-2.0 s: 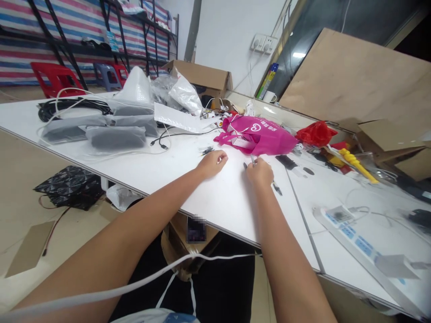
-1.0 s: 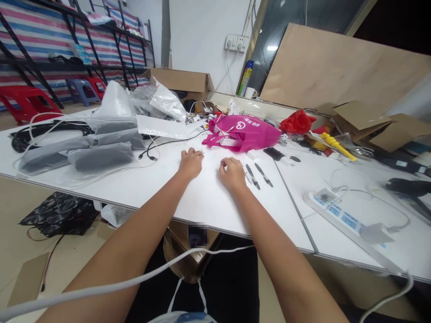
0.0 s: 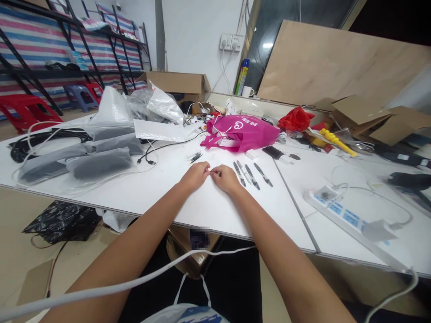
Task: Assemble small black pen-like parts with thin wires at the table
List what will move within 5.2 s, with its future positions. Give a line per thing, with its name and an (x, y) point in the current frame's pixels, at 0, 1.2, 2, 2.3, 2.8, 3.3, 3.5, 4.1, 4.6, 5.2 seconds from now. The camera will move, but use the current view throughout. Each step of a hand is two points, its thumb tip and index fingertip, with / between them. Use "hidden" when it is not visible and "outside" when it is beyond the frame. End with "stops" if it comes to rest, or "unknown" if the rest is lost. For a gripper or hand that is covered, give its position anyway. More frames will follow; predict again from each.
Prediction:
clear pen upper barrel with black clip: (209, 171) (216, 168) (215, 168) (217, 167) (223, 161) stops
left hand: (207, 172)/(211, 171) (216, 173)/(216, 168) (215, 170)/(211, 178) (216, 171)/(212, 179) (239, 180)/(237, 171) (239, 185)/(235, 178) (239, 185)/(235, 178) (239, 184)/(235, 176) (239, 183)/(233, 172) (240, 181)/(230, 168)
right hand: (212, 173)/(209, 174) (216, 166)/(217, 166) (216, 163)/(219, 164) (215, 164)/(219, 162) (220, 158)/(221, 156) (217, 159)/(217, 158) (216, 159)/(216, 157) (217, 159)/(217, 157) stops

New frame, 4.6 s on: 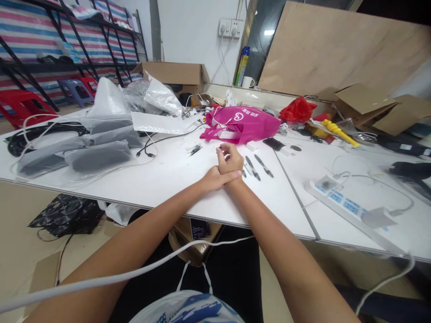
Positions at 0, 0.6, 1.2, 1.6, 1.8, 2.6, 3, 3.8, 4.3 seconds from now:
left hand: (239, 173)/(233, 164) (240, 172)/(230, 159) (240, 171)/(233, 162) (226, 163)/(219, 168) (200, 148)/(202, 142) (197, 155)/(202, 154) (198, 158)/(203, 156) (200, 157)/(202, 155) (199, 152)/(201, 152)
right hand: (219, 149)/(219, 148) (219, 149)/(220, 147) (218, 150)/(221, 149) (229, 149)/(232, 150) (230, 149)/(233, 150) (227, 150)/(231, 151) stops

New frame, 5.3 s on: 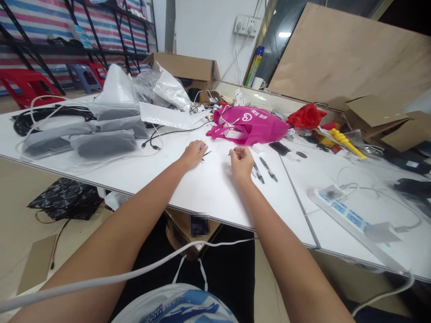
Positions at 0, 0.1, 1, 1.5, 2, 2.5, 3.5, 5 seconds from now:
clear pen upper barrel with black clip: (233, 153) (233, 153) (232, 156) (227, 154) (229, 155) (230, 157) (223, 157) hidden
left hand: (206, 146)/(206, 149) (203, 142)/(203, 147) (217, 150)/(216, 154) (222, 156)/(220, 160) (221, 153)/(220, 156) (221, 159)/(220, 157) (223, 156)/(219, 162) (143, 85)/(136, 105)
right hand: (232, 149)/(234, 150) (232, 149)/(235, 150) (233, 148)/(237, 149) (227, 147)/(233, 148) (228, 149)/(233, 150) (231, 151)/(235, 151) (222, 149)/(222, 157) (161, 182)/(156, 169)

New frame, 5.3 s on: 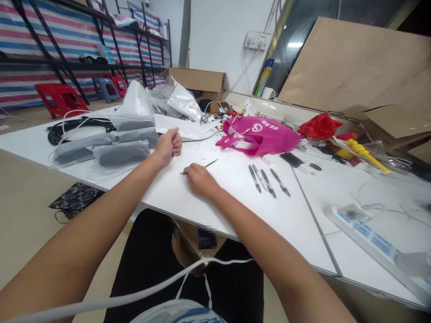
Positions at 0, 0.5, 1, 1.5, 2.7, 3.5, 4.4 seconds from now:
black pen barrel with grip: (185, 172) (241, 155) (240, 158) hidden (256, 158) (249, 158) (245, 159)
thin black ink refill: (211, 163) (211, 163) (220, 164) (227, 163) (235, 160) (231, 162) (227, 162)
left hand: (180, 127)/(173, 142) (215, 156)/(209, 158) (215, 168)/(214, 168) (225, 166)/(222, 168) (228, 167)/(224, 174) (230, 168)/(225, 173) (233, 161)/(226, 169)
right hand: (189, 175)/(185, 173) (241, 156)/(236, 155) (238, 157)/(234, 157) (229, 159)/(229, 165) (244, 148)/(242, 155) (230, 153)/(234, 162) (228, 152)/(228, 159)

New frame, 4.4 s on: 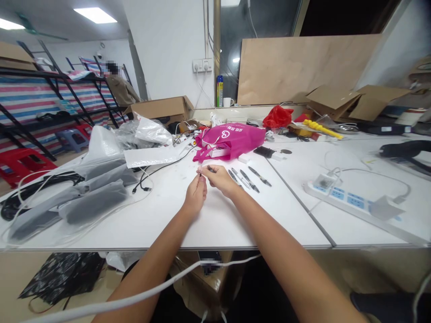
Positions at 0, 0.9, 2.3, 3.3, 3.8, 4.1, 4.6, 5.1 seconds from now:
left hand: (206, 174)/(205, 183) (208, 177)/(205, 188) (210, 181)/(207, 190) (210, 181)/(209, 182) (207, 183)/(202, 177) (209, 178)/(206, 176) stops
right hand: (199, 167)/(202, 173) (211, 153)/(210, 161) (206, 158)/(208, 164) (196, 176)/(205, 182) (197, 174)/(211, 178) (199, 169)/(211, 176) (201, 170)/(213, 178) (203, 170)/(211, 175)

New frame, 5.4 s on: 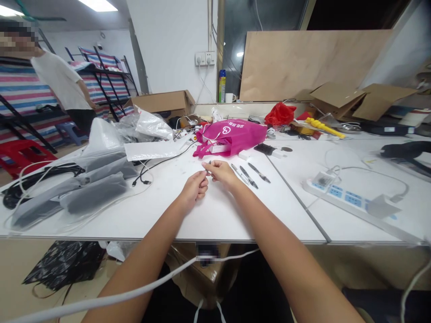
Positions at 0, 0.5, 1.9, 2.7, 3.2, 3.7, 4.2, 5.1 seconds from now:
clear pen upper barrel with black clip: (204, 180) (203, 180) (222, 162) (223, 160) (217, 163) (218, 162) stops
left hand: (208, 170)/(208, 177) (209, 169)/(206, 177) (224, 154)/(222, 160) (225, 160)/(226, 164) (222, 158)/(224, 162) stops
right hand: (200, 163)/(210, 171) (199, 163)/(209, 170) (222, 148)/(224, 158) (223, 147)/(226, 157) (221, 149)/(223, 158) stops

